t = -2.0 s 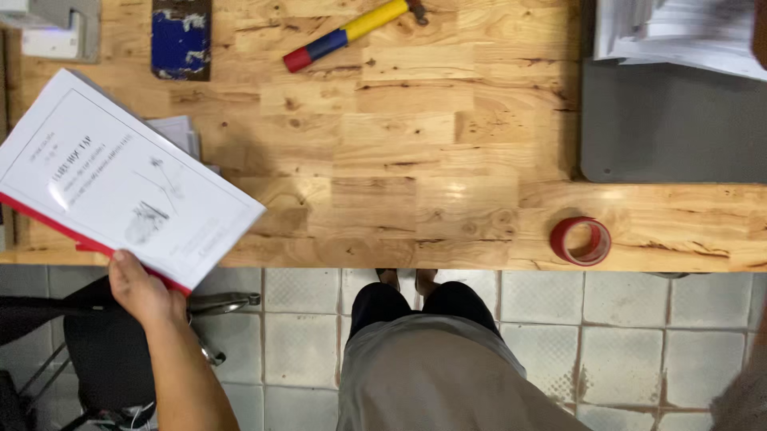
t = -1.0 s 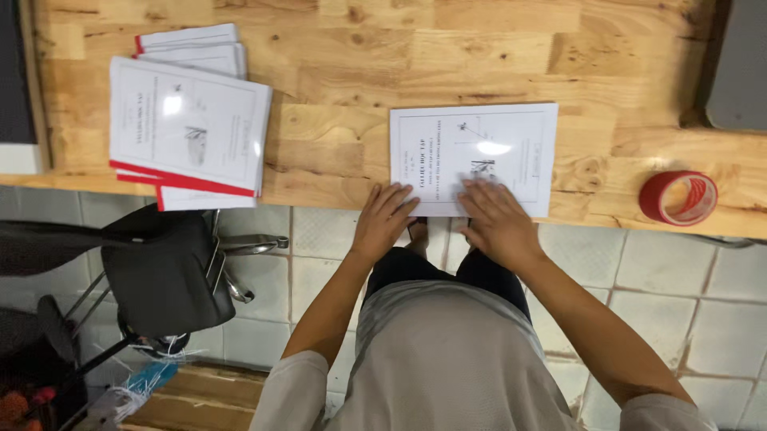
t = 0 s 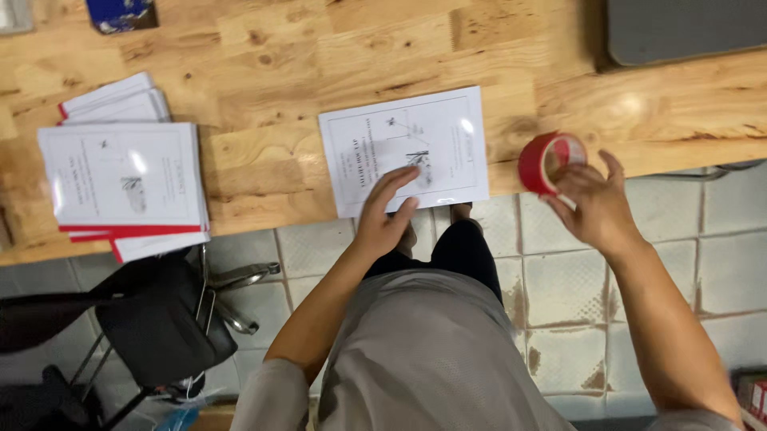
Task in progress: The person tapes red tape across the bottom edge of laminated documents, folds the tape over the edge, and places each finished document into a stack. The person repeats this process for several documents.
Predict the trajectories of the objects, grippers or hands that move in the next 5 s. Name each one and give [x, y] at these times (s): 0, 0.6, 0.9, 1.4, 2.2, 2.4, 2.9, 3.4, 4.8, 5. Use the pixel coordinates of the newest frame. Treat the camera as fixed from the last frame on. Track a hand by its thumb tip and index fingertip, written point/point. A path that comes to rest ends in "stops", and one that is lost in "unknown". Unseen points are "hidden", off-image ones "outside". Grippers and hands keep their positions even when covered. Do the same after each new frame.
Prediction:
roll of red tape: [552, 163] [463, 237] [444, 250] [464, 303] [580, 186] [576, 186] [574, 187] [567, 181] [556, 176] [558, 176]
left hand: [418, 201]/[419, 172] [384, 220]/[386, 220] [323, 222]/[320, 224] [270, 217]/[268, 221] [334, 209]/[317, 200] [334, 201]/[326, 193] [334, 200]/[330, 193] [330, 194]/[330, 191] [490, 173]/[448, 110] [492, 173]/[449, 109]
right hand: [543, 202]/[551, 190] [448, 267]/[458, 247] [440, 264]/[451, 267] [446, 302]/[465, 296] [546, 202]/[562, 188] [542, 200]/[556, 185] [540, 196]/[549, 180] [537, 186]/[546, 176] [550, 176]/[559, 170] [549, 175]/[561, 169]

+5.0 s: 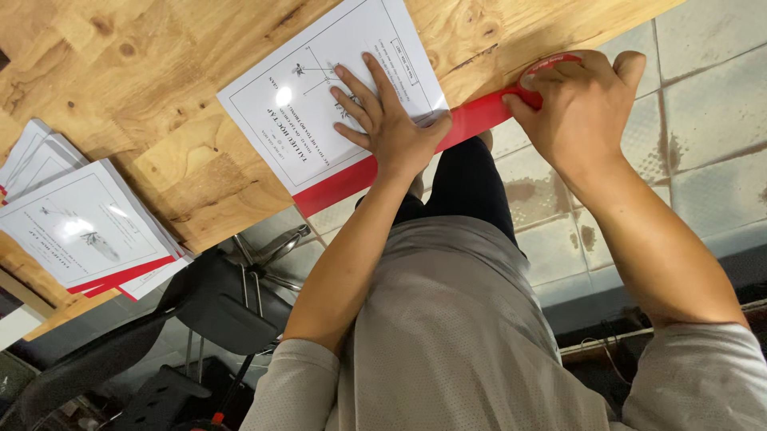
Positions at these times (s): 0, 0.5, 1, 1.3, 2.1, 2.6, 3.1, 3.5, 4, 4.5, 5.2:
white laminated booklet: [338, 102] [329, 98] [334, 107] [324, 117] [272, 204] [261, 171] [312, 143] [310, 140] [297, 134] [292, 138] [303, 136]
roll of red tape: [554, 77] [580, 69] [521, 53] stops
left hand: [450, 118]/[363, 57] [432, 132]/[361, 77] [332, 227]/[290, 199] [323, 212]/[305, 190] [239, 313]/[199, 300] [291, 292]/[266, 279] [316, 212]/[309, 195] [311, 213]/[308, 208] [302, 199]/[299, 200] [301, 200]/[298, 201] [297, 216]/[222, 203]
right hand: [516, 110]/[533, 97] [549, 109]/[562, 114] [412, 188]/[394, 141] [352, 204]/[324, 181] [284, 238]/[256, 223] [300, 191]/[302, 168] [356, 177]/[361, 170] [372, 172]/[375, 174] [314, 206]/[317, 180] [416, 149]/[429, 140] [325, 197]/[332, 188]

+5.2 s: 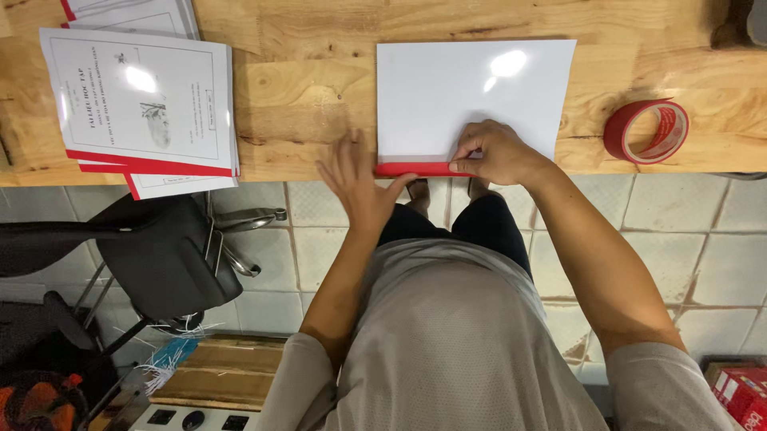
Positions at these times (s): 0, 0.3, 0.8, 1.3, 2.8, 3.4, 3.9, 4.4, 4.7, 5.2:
white laminated booklet: [472, 108] [471, 107] [484, 102] [478, 101] [458, 109] [474, 99] [428, 157] [121, 124] [139, 117] [131, 111]
left hand: [416, 177]/[358, 131] [349, 168]/[304, 144] [457, 167]/[449, 164] [462, 164]/[453, 164] [372, 162]/[340, 136] [383, 158]/[354, 133] [372, 193]/[371, 185] [107, 174]/[108, 174] [142, 170]/[139, 161] [152, 167]/[156, 164]
right hand: [452, 171]/[458, 167] [450, 170]/[454, 165] [545, 173]/[557, 164] [543, 158]/[554, 142] [400, 169]/[411, 163] [528, 191]/[539, 151] unknown

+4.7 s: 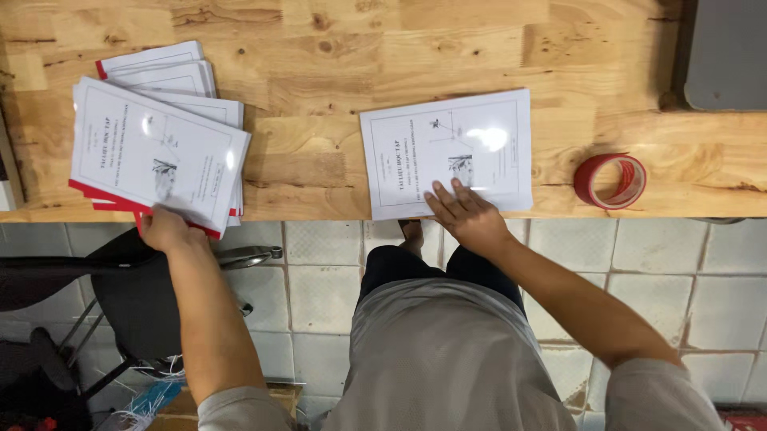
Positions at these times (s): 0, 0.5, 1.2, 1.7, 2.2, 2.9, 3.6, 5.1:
roll of red tape: [609, 181] [609, 181] [609, 181] [556, 209] [492, 265] [485, 291] [584, 226] [602, 218]
left hand: [157, 201]/[154, 193] [167, 198]/[170, 196] [399, 219]/[401, 204] [467, 217]/[468, 179] [432, 236]/[434, 236] [360, 235]/[367, 234] [352, 222]/[351, 220] [379, 204]/[375, 194]
right hand: [442, 210]/[434, 186] [432, 221]/[428, 200] [500, 219]/[501, 199] [555, 241]/[561, 231] [482, 297]/[498, 285] [493, 295]/[502, 289] [565, 245]/[576, 230] [582, 231]/[598, 224]

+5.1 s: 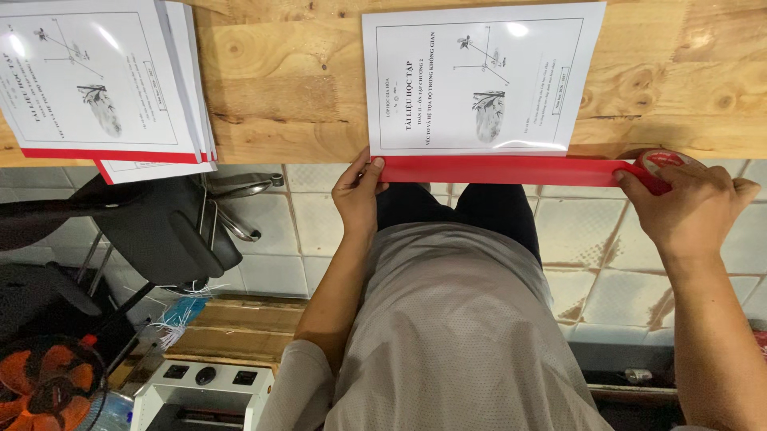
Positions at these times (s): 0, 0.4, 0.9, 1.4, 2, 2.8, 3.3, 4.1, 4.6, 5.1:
white laminated booklet: [477, 81] [477, 81] [477, 81] [470, 84] [464, 86] [458, 86] [465, 88] [460, 93] [457, 118] [458, 97]
roll of red tape: [663, 171] [667, 161] [666, 153] [667, 154] [678, 154] [649, 232] [688, 125] stops
left hand: [377, 160]/[372, 146] [372, 156]/[372, 145] [376, 156]/[372, 146] [448, 159]/[425, 129] [583, 154]/[556, 64] [582, 153]/[544, 64] [489, 205]/[495, 160] [404, 184]/[414, 165] [392, 277]/[375, 265] [437, 197]/[438, 170]
right hand: [633, 188]/[655, 179] [631, 176]/[651, 167] [633, 167]/[651, 159] [638, 163]/[653, 166] [650, 165]/[666, 170] [660, 214]/[644, 234] [545, 195]/[555, 146] [565, 200]/[592, 164] [462, 198]/[451, 167] [491, 167]/[486, 161]

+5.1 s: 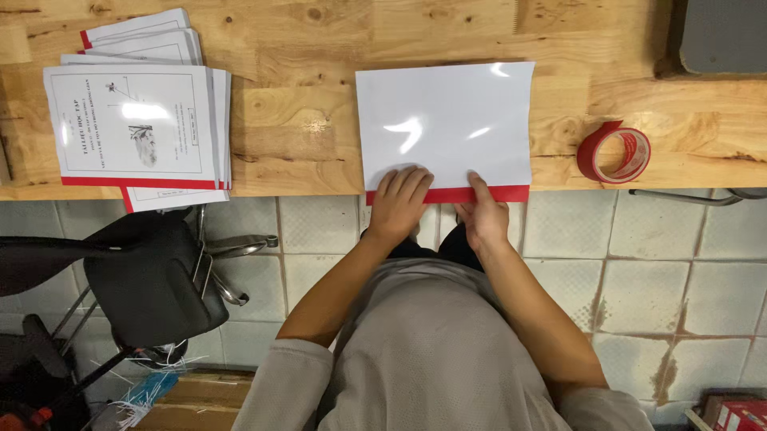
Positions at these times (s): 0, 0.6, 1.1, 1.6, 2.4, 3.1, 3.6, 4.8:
white laminated booklet: [445, 133] [452, 121] [444, 117] [437, 119] [444, 112] [456, 110] [451, 105] [432, 120]
left hand: [431, 198]/[432, 173] [434, 175]/[431, 176] [430, 173]/[427, 174] [432, 182]/[411, 153] [424, 186]/[415, 164] [441, 167]/[434, 168] [434, 166]/[428, 165] [356, 173]/[331, 151]
right hand: [474, 172]/[470, 173] [430, 187]/[448, 165] [551, 165]/[561, 161] [440, 175]/[442, 172] [459, 182]/[458, 155] [525, 162]/[534, 151] [460, 195]/[458, 166] [384, 174]/[392, 165]

